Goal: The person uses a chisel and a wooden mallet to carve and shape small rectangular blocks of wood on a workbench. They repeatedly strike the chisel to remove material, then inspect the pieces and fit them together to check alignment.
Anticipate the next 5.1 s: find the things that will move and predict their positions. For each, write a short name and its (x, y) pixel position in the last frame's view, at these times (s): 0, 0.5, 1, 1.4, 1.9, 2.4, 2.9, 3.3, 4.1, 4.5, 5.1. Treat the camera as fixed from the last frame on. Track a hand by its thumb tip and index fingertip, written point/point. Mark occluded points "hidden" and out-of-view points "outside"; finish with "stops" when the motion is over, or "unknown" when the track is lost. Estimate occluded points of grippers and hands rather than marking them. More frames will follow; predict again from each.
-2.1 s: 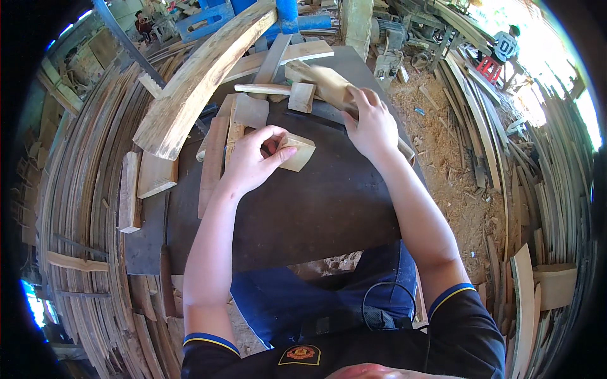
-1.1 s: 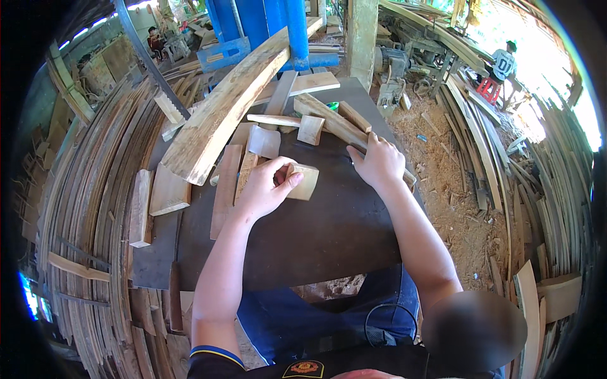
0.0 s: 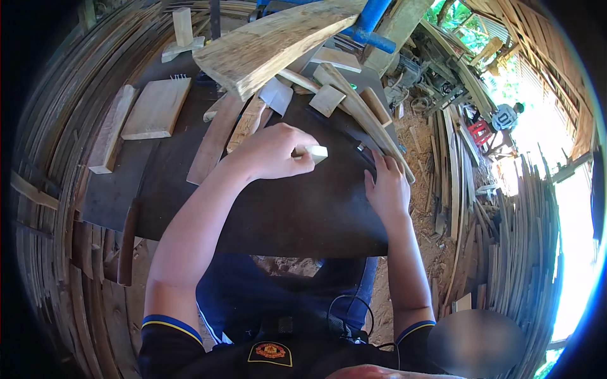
small pale wooden block: (316, 153) (312, 147) (316, 144) (308, 145) (300, 153) (293, 159) (295, 152) (301, 155) (314, 165) stops
long chisel with brown wooden handle: (362, 150) (362, 166) (406, 181) (410, 158) (393, 96) (410, 73) (478, 98) (378, 80) (438, 108) (466, 122) (470, 125)
left hand: (305, 160)/(314, 147) (310, 159)/(312, 134) (308, 151)/(308, 131) (300, 148)/(312, 133) (303, 173)/(304, 138) (306, 131)/(299, 142) (307, 127)/(297, 136) (308, 135)/(310, 127) (328, 184)/(336, 157) (334, 183)/(331, 164) (337, 181)/(331, 165)
right hand: (371, 173)/(377, 153) (380, 191)/(382, 169) (455, 214)/(456, 196) (509, 134)/(517, 130) (406, 55)/(400, 72) (361, 46)/(356, 67) (427, 56)/(399, 83) (406, 68)/(382, 105) (509, 127)/(461, 97) (518, 149)/(476, 91) (524, 171)/(482, 96)

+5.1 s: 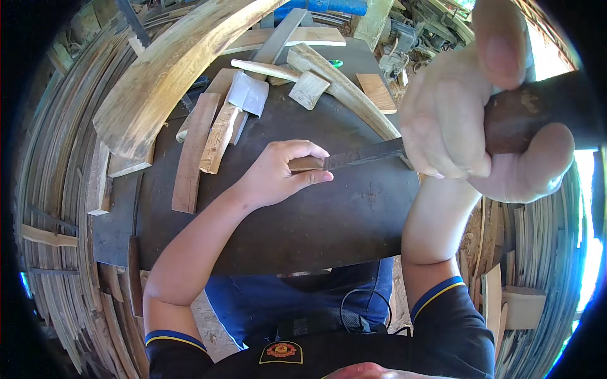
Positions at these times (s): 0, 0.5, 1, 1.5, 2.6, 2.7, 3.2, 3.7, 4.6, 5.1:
long chisel with brown wooden handle: (490, 126) (493, 144) (394, 80) (380, 72) (387, 73) (379, 74) (380, 74) (382, 73) (380, 71) (400, 77)
left hand: (330, 180)/(323, 161) (331, 179)/(324, 159) (305, 181)/(303, 158) (311, 182)/(306, 163) (314, 180)/(304, 165) (315, 180)/(305, 165) (315, 183)/(307, 166) (314, 181)/(306, 166) (315, 182)/(306, 164) (313, 174)/(305, 154)
right hand: (571, 190)/(503, 56) (563, 247)/(535, 114) (411, 23)/(380, 37) outside/(371, 44) outside/(363, 29) (383, 3)/(348, 15) (381, 4)/(341, 2) (384, 5)/outside (370, 2)/(346, 23) outside/(400, 53)

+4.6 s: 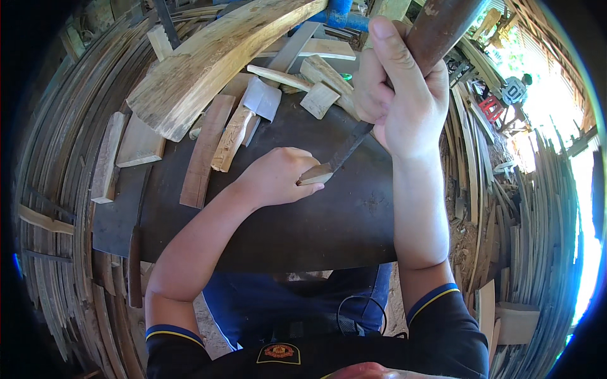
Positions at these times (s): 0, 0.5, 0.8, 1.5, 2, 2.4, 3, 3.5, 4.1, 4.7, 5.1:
small pale wooden block: (316, 174) (310, 169) (310, 168) (308, 164) (308, 167) (305, 168) (295, 165) (289, 157) stops
long chisel with brown wooden handle: (391, 87) (409, 94) (411, 66) (408, 65) (407, 71) (390, 69) (350, 52) (330, 66) (340, 62) stops
left hand: (320, 188)/(312, 170) (319, 180)/(311, 160) (318, 180)/(311, 162) (317, 180)/(308, 161) (316, 180)/(306, 160) (313, 180)/(304, 162) (298, 173)/(294, 155) (289, 170)/(278, 160) (281, 171)/(281, 155) (284, 172)/(288, 150) (285, 172)/(286, 152)
right hand: (387, 26)/(365, 43) (414, 21)/(410, 73) (370, 26)/(379, 69) (366, 34)/(378, 76) (362, 36)/(378, 78) (345, 44)/(346, 68) (312, 38)/(328, 66) (298, 54)/(305, 69) (302, 41)/(320, 74) (304, 40)/(318, 68) (301, 40)/(315, 67)

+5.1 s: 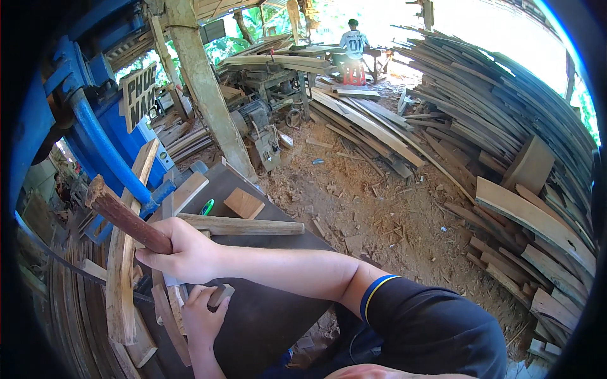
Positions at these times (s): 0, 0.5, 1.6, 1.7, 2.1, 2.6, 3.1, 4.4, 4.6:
small pale wooden block: (220, 296) (220, 294) (220, 296) (220, 296) (221, 295) (228, 293) (231, 287) stops
long chisel with brown wooden handle: (163, 245) (162, 247) (161, 251) (161, 251) (163, 248) (173, 238) (176, 231) (183, 234) (182, 234)
left hand: (227, 303)/(216, 291) (226, 302)/(211, 293) (226, 302)/(211, 292) (226, 302)/(211, 291) (226, 300)/(213, 289) (232, 296)/(223, 291) (237, 293)/(226, 288) stops
right hand: (139, 257)/(158, 260) (138, 258)/(151, 264) (137, 264)/(150, 268) (137, 264)/(150, 269) (137, 261)/(154, 266) (144, 250)/(161, 259) (148, 226)/(174, 244) (149, 206)/(171, 228) (149, 207)/(173, 232)

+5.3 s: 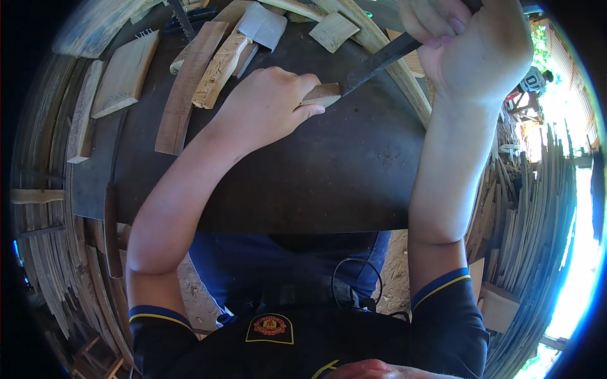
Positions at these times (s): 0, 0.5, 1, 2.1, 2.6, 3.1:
small pale wooden block: (322, 95) (319, 93) (328, 83) (313, 93) (310, 88) (311, 81)
long chisel with brown wooden handle: (410, 43) (421, 47) (456, 52) (415, 46) stops
left hand: (322, 110)/(311, 88) (319, 103)/(310, 78) (323, 103)/(313, 77) (316, 104)/(308, 81) (316, 101)/(306, 76) (315, 95)/(308, 71)

